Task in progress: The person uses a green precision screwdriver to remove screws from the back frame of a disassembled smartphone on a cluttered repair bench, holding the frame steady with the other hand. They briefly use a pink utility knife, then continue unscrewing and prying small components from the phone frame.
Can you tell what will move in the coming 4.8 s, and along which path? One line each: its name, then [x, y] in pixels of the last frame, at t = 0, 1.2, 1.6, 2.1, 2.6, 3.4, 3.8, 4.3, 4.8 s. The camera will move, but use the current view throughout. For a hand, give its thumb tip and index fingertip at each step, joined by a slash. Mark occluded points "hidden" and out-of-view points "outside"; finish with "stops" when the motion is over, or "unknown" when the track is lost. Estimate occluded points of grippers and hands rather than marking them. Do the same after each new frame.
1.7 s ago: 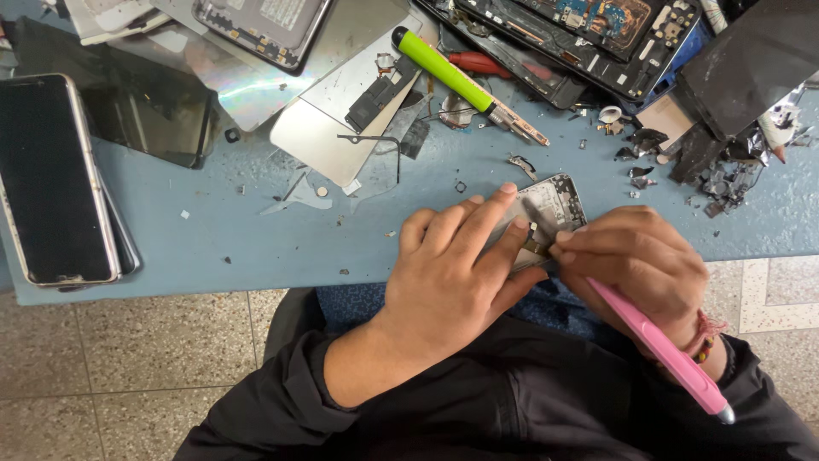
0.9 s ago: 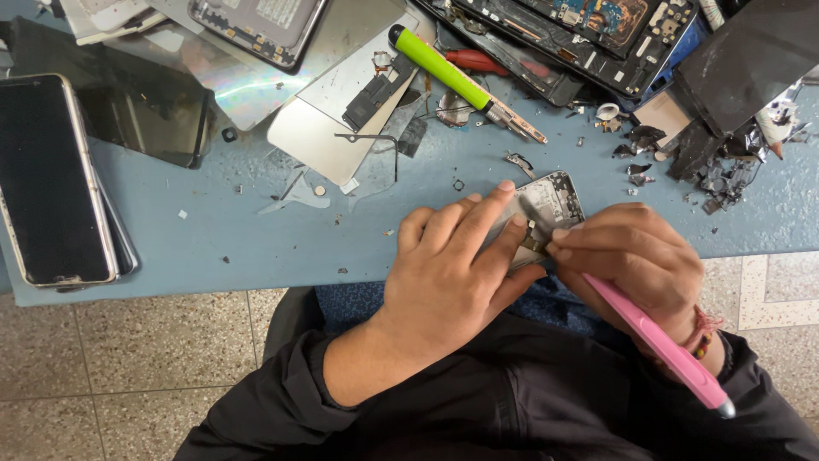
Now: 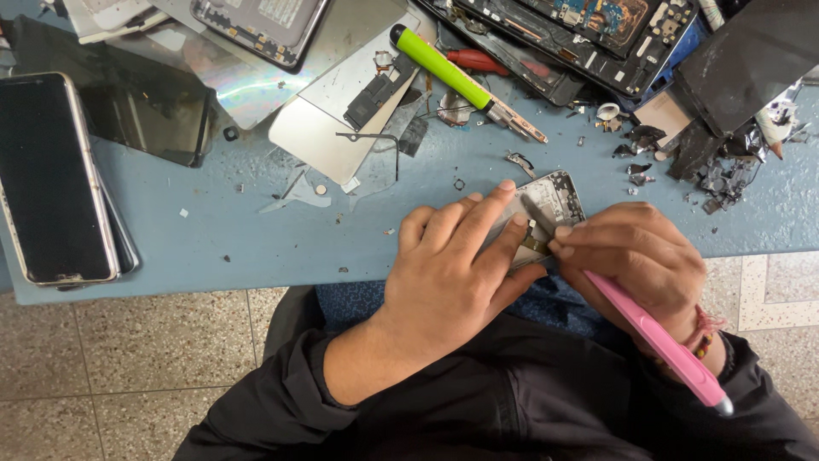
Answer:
pink utility knife: [633, 314] [636, 315] [666, 318] [656, 321] [650, 307] [645, 300] [641, 302] [633, 303] [625, 301]
left hand: [535, 271]/[516, 222] [535, 272]/[516, 224] [535, 274]/[516, 223] [532, 293]/[515, 234] [519, 293]/[513, 242] [509, 285]/[505, 244] stops
right hand: [550, 260]/[563, 256] [550, 263]/[565, 259] [577, 251]/[609, 254] [576, 252]/[601, 253] [562, 248]/[587, 242] [565, 244]/[586, 237] [555, 244]/[566, 241] [552, 247]/[564, 248] [550, 248]/[564, 246]

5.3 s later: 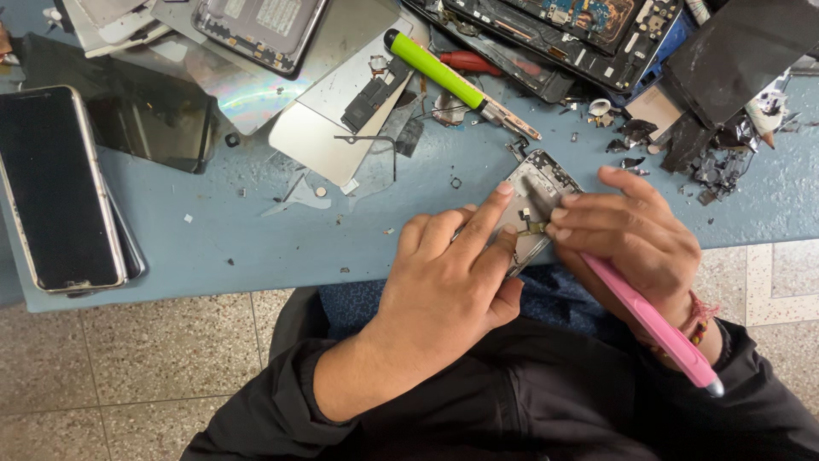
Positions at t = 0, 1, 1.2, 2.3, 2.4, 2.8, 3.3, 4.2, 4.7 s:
pink utility knife: [626, 292] [624, 284] [625, 284] [636, 288] [637, 287] [628, 288] [645, 294] [635, 296] [628, 298]
right hand: [548, 237]/[563, 237] [550, 232]/[565, 229] [550, 236]/[567, 232] [555, 238]/[576, 235] [557, 242]/[573, 235] [552, 238]/[575, 234] [560, 249]/[581, 245] [558, 245]/[576, 240] [554, 241]/[572, 244]

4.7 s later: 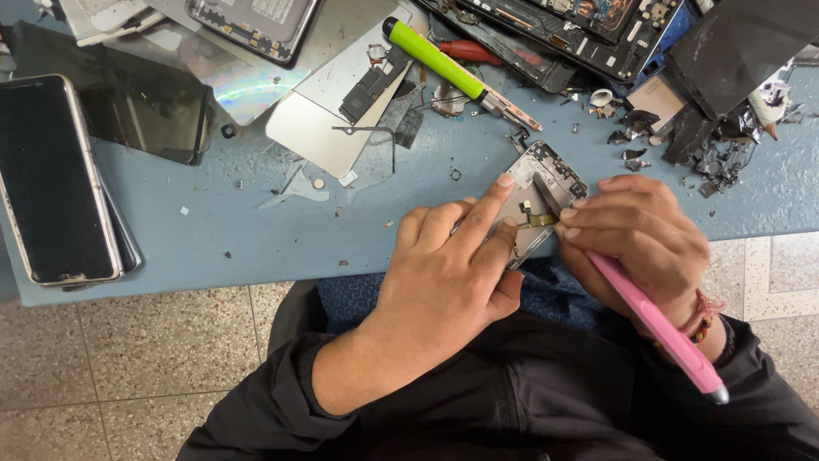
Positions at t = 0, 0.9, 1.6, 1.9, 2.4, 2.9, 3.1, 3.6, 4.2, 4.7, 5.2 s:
pink utility knife: [628, 291] [631, 293] [627, 292] [630, 290] [631, 283] [632, 284] [631, 277] [630, 272] [729, 242] [784, 256] [744, 263]
right hand: [553, 235]/[571, 237] [559, 230]/[582, 230] [554, 238]/[568, 235] [557, 229]/[575, 229] [548, 235]/[569, 229] [550, 236]/[565, 231] [561, 231]/[580, 225] [557, 232]/[573, 221] [664, 222]/[683, 221] [808, 259]/[775, 258] [710, 254]/[721, 247]

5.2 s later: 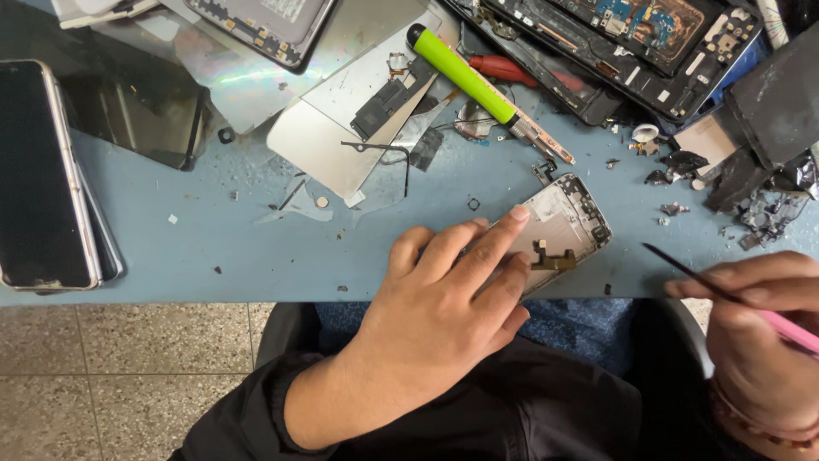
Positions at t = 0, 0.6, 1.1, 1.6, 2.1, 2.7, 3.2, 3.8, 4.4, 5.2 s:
pink utility knife: [774, 320] [727, 287] [717, 305] [715, 289] [714, 284] [745, 266] [782, 179] [547, 107] [560, 128] [560, 128]
green precision screwdriver: [472, 83] [472, 83] [472, 83] [472, 83] [472, 83] [472, 83] [472, 83] [472, 83] [481, 75] [669, 288]
right hand: [737, 305]/[751, 299] [628, 246]/[661, 254] [627, 250]/[660, 261] [617, 241]/[644, 255] [617, 238]/[646, 250] [667, 238]/[684, 252] [713, 198]/[713, 210] [561, 145]/[591, 99] [499, 120]/[506, 69] [597, 263]/[633, 258]

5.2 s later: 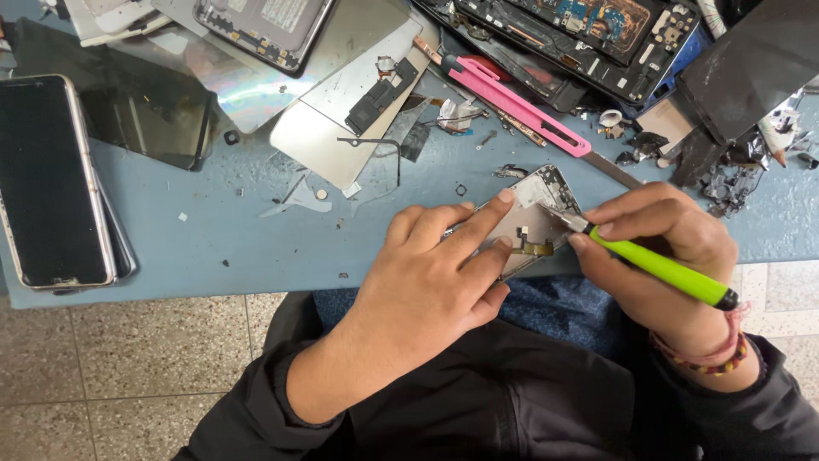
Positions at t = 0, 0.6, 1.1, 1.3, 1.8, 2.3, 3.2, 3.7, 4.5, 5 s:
right hand: [580, 244]/[611, 235] [575, 233]/[609, 223] [577, 227]/[610, 226] [577, 231]/[611, 223] [579, 229]/[612, 233] [583, 226]/[616, 233] [584, 224]/[618, 230] [583, 222]/[618, 228] [591, 227]/[623, 233] [594, 228]/[626, 232]

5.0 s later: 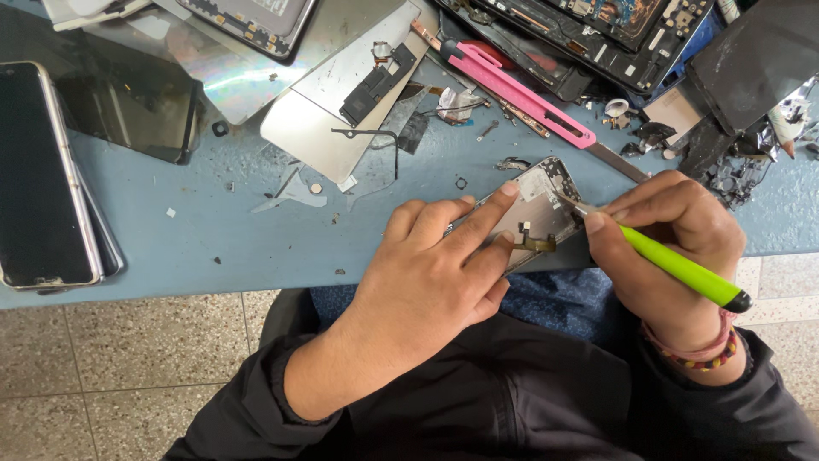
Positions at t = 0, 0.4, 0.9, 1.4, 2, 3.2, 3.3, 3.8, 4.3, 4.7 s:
green precision screwdriver: [658, 254] [659, 258] [650, 254] [655, 257] [654, 259] [648, 255] [646, 256] [651, 264] [698, 277] [688, 314]
right hand: [596, 221]/[629, 225] [594, 224]/[627, 228] [593, 228]/[625, 230] [590, 227]/[622, 228] [587, 225]/[621, 232] [585, 225]/[621, 226] [587, 226]/[623, 227] [589, 228]/[626, 230] [634, 236]/[663, 236] [633, 293]/[653, 287]

